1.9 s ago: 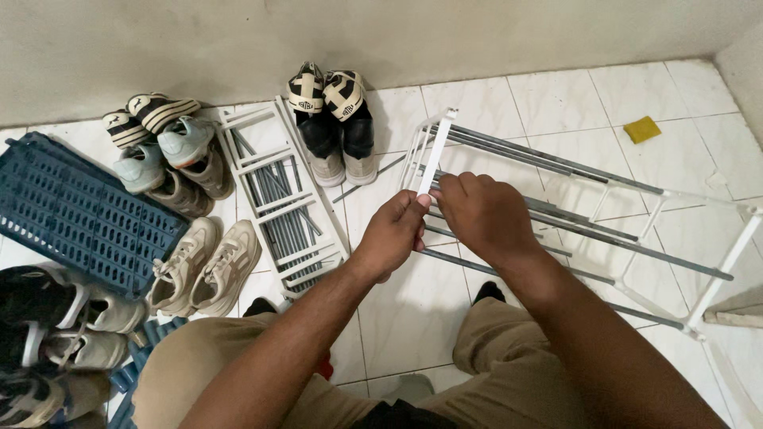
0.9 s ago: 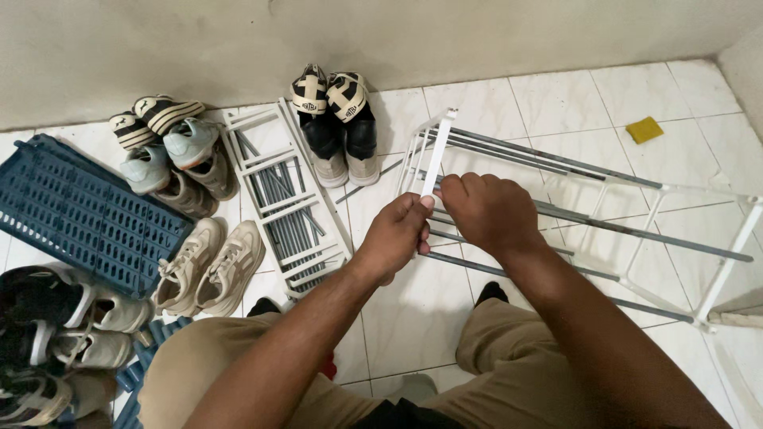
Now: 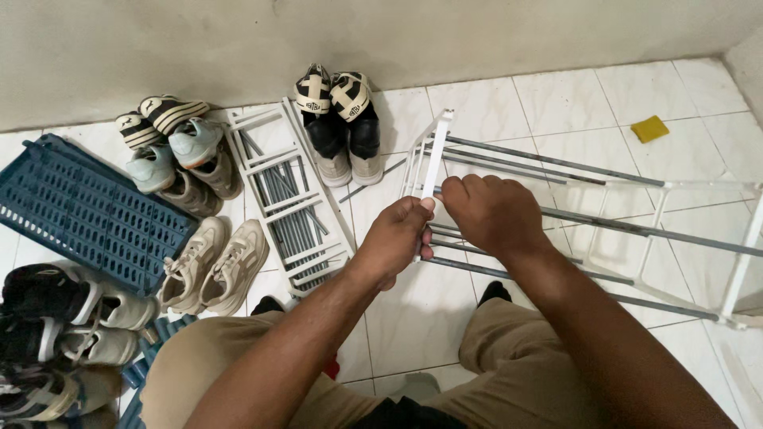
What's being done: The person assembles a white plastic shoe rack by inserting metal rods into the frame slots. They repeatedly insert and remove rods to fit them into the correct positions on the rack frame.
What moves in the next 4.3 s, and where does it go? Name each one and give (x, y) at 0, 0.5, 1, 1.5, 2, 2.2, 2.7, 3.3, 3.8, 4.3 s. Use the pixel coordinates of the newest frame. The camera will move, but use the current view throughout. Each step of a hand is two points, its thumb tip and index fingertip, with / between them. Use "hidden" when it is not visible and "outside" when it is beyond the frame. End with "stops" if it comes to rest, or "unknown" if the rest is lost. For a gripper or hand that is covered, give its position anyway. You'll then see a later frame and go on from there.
white plastic shoe rack with metal rods: (575, 226) (572, 234) (569, 229) (570, 218) (572, 221) (575, 223) (567, 226) (569, 208) (576, 195) (575, 185)
gray metal rod: (598, 222) (596, 237) (595, 223) (588, 224) (596, 198) (599, 206) (588, 219) (602, 186) (516, 130) (396, 104)
left hand: (431, 200)/(435, 221) (429, 206)/(432, 225) (420, 190)/(428, 194) (422, 195)/(429, 202) (426, 193)/(433, 202) (425, 191)/(433, 200) (412, 189)/(418, 195) (429, 203)/(426, 179) (428, 173)/(421, 149) (404, 197)/(424, 192)
right hand: (449, 197)/(458, 198) (445, 206)/(458, 208) (438, 207)/(457, 209) (438, 214)/(459, 216) (447, 199)/(461, 199) (445, 206)/(460, 204) (451, 214)/(471, 215) (458, 184)/(463, 166) (441, 153)/(443, 123) (369, 175)/(364, 158)

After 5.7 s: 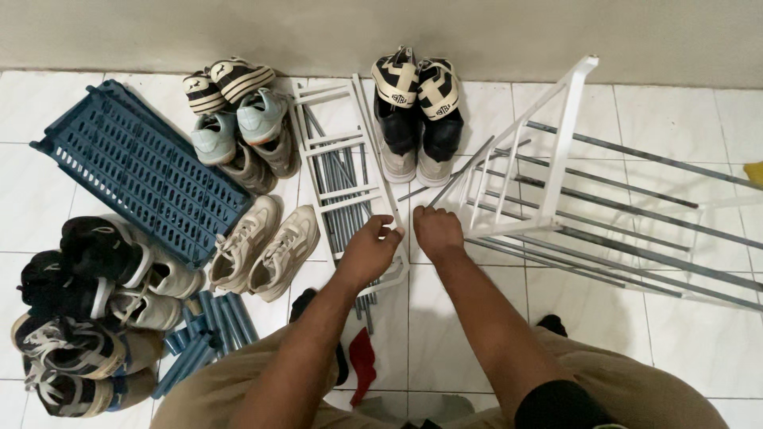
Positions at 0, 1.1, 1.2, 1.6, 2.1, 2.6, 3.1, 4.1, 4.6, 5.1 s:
white plastic shoe rack with metal rods: (614, 209) (614, 209) (616, 212) (639, 215) (640, 217) (682, 240) (697, 245) (684, 264) (689, 296) (630, 267)
gray metal rod: (460, 173) (467, 189) stops
left hand: (400, 231)/(390, 219) (423, 220)/(415, 206) (435, 220)/(426, 199) (477, 214)/(458, 175) (507, 184)/(499, 173) (522, 213)/(513, 240) (528, 239)/(499, 264) (509, 255)/(499, 275) (493, 267)/(502, 273) (498, 305)/(526, 288)
right hand: (424, 223)/(426, 218) (420, 266)/(420, 256) (432, 278)/(431, 266) (509, 279)/(514, 260) (556, 259)/(573, 242) (533, 254)/(548, 234) (530, 273)/(541, 261) (517, 287)/(530, 285) (511, 301)/(517, 304) (633, 179)/(640, 165)

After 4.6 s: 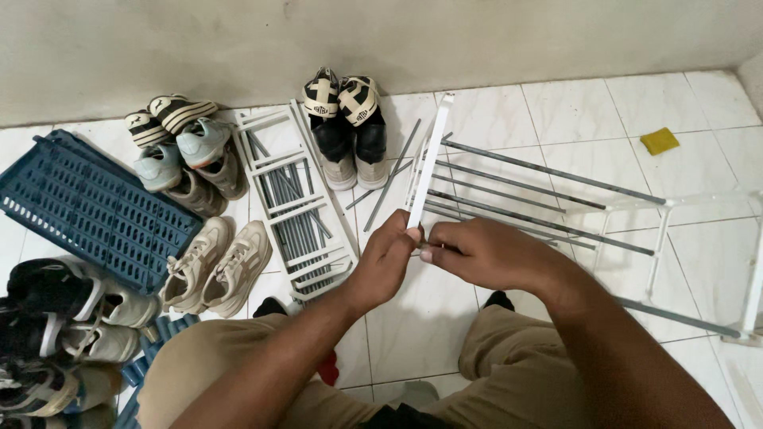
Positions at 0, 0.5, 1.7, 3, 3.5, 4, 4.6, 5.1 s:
white plastic shoe rack with metal rods: (560, 226) (535, 221) (503, 189) (530, 178) (545, 213) (544, 214) (530, 221) (522, 221)
left hand: (413, 232)/(423, 237) (426, 266)/(445, 247) (428, 227)/(423, 207) (420, 211)/(418, 196) (414, 204)/(417, 206) (419, 224)/(406, 237) (397, 229)/(409, 244) (393, 220)/(400, 243)
right hand: (427, 255)/(439, 261) (522, 147)/(529, 136) (459, 235)/(466, 233) (446, 200)/(453, 192) (417, 225)/(423, 218) (410, 248)/(418, 247) (399, 260)/(412, 267) (396, 257)/(402, 261)

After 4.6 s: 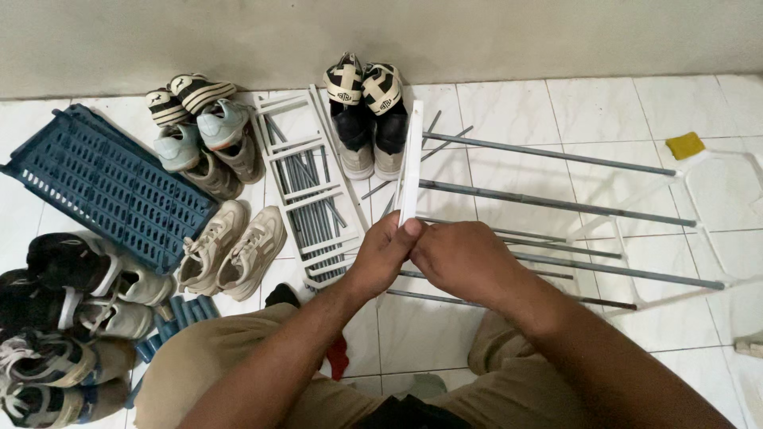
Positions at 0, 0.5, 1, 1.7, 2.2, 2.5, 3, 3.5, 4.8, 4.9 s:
white plastic shoe rack with metal rods: (548, 220) (540, 220) (534, 225) (528, 221) (508, 186) (493, 173) (526, 169) (581, 172) (522, 161) (535, 162)
left hand: (412, 221)/(423, 237) (409, 212)/(413, 235) (396, 204)/(400, 236) (398, 193)/(403, 221) (373, 163)/(382, 194) (350, 159)/(370, 188) (358, 175)/(375, 201) (394, 214)/(379, 203) (431, 180)/(431, 177) (433, 183)/(432, 181)
right hand: (413, 253)/(425, 260) (409, 249)/(414, 253) (400, 256)/(420, 260) (402, 248)/(415, 230) (466, 220)/(486, 209) (573, 160)/(553, 172) (664, 129)/(655, 129) (623, 133)/(629, 133) (457, 196)/(458, 201) (463, 191)/(463, 192)

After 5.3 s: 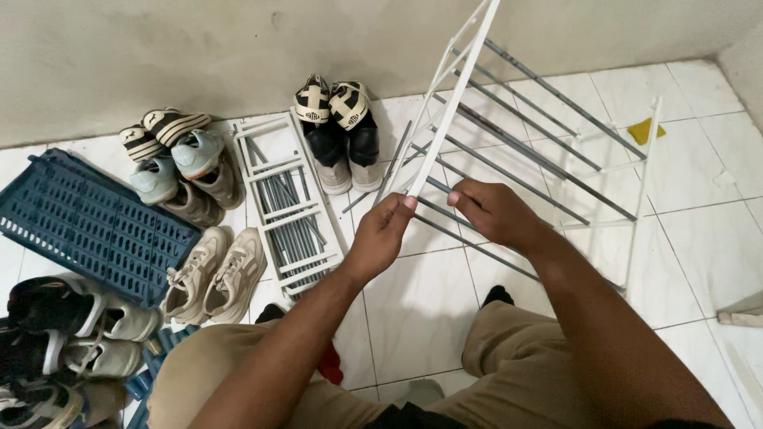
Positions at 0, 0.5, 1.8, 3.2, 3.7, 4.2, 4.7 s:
white plastic shoe rack with metal rods: (519, 173) (503, 188) (525, 227) (530, 241) (531, 243) (530, 241) (535, 245)
left hand: (412, 200)/(414, 216) (426, 213)/(427, 232) (407, 210)/(407, 197) (400, 207)/(400, 197) (398, 205)/(399, 195) (400, 205)/(400, 197) (407, 208)/(405, 200)
right hand: (452, 196)/(456, 205) (437, 201)/(443, 200) (424, 230)/(432, 224) (465, 229)/(466, 242) (461, 231)/(460, 224) (459, 234)/(458, 215) (464, 232)/(462, 230)

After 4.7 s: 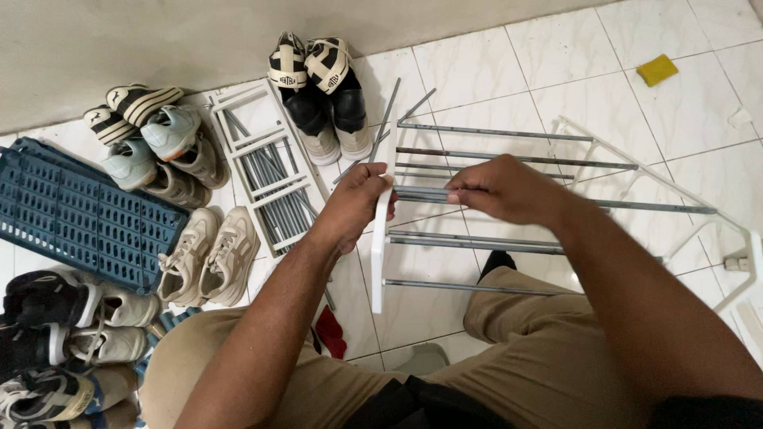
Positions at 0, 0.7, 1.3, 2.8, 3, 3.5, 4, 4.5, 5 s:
white plastic shoe rack with metal rods: (531, 209) (532, 207) (532, 207) (491, 196) (508, 201) (518, 205) (521, 209) stops
left hand: (390, 178)/(390, 169) (397, 179)/(396, 170) (401, 187)/(398, 173) (351, 158)/(357, 155) (361, 162)/(367, 159) (374, 179)/(377, 171) (385, 186)/(383, 174) stops
right hand: (453, 200)/(451, 198) (418, 204)/(416, 185) (419, 206)/(419, 203) (639, 155)/(645, 120) (506, 169)/(498, 146) (406, 198)/(406, 189) (406, 202)/(409, 202) (405, 208)/(407, 195) (407, 208)/(410, 195)

